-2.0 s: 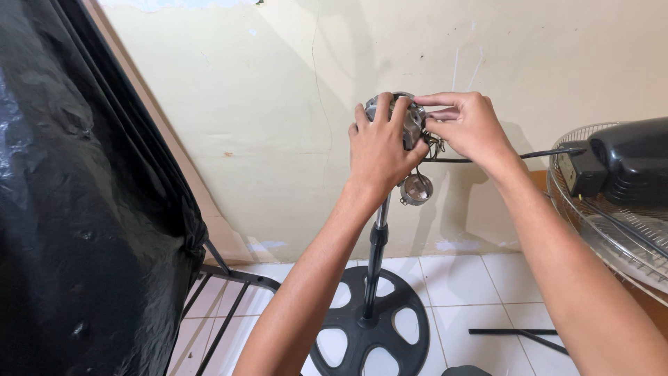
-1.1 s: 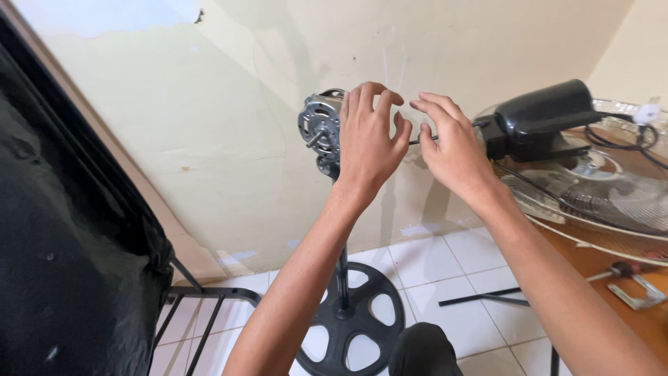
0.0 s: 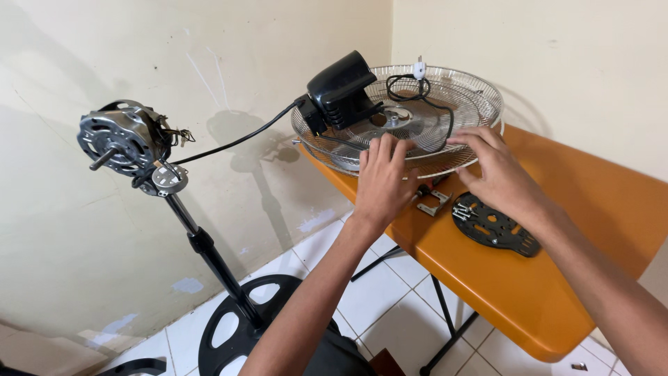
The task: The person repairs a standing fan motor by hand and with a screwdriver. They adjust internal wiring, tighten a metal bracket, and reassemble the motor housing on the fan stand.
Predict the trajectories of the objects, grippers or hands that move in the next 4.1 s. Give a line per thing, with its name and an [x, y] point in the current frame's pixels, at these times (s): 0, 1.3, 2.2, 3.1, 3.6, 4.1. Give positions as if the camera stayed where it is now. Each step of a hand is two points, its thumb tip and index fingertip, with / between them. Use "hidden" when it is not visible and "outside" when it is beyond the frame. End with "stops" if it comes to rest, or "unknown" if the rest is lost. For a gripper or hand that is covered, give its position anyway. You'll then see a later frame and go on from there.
round wire fan grille (rear guard): [399, 113] [406, 107] stops
left hand: [412, 174]/[410, 146] [386, 139]/[368, 138] [391, 135]/[373, 135] stops
right hand: [457, 172]/[451, 142] [462, 141]/[478, 127] [417, 162]/[401, 149] [401, 145]/[398, 141] [407, 152]/[401, 149] [409, 162]/[403, 160]

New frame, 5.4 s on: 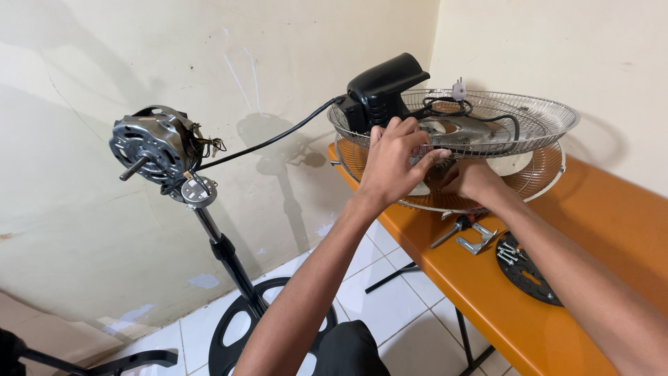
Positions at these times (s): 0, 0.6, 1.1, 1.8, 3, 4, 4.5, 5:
small silver screw: hidden hidden hidden hidden [535, 263] [531, 275] [528, 282] [528, 282]
right hand: [443, 191]/[444, 188] [454, 189]/[454, 184] [454, 191]/[453, 185] [471, 187]/[461, 180] [525, 259]/[519, 244] [453, 182]/[442, 182] [453, 183]/[449, 186] [452, 179]/[454, 181]

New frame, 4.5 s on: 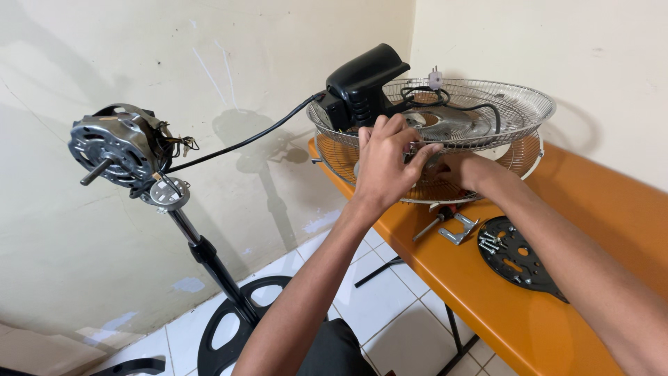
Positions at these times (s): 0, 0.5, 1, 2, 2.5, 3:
small silver screw: hidden hidden hidden hidden [481, 183] [529, 257]
right hand: [440, 177]/[437, 180] [440, 174]/[442, 176] [441, 184]/[441, 178] [448, 189]/[447, 180] [486, 189]/[483, 179] [535, 263]/[529, 251]

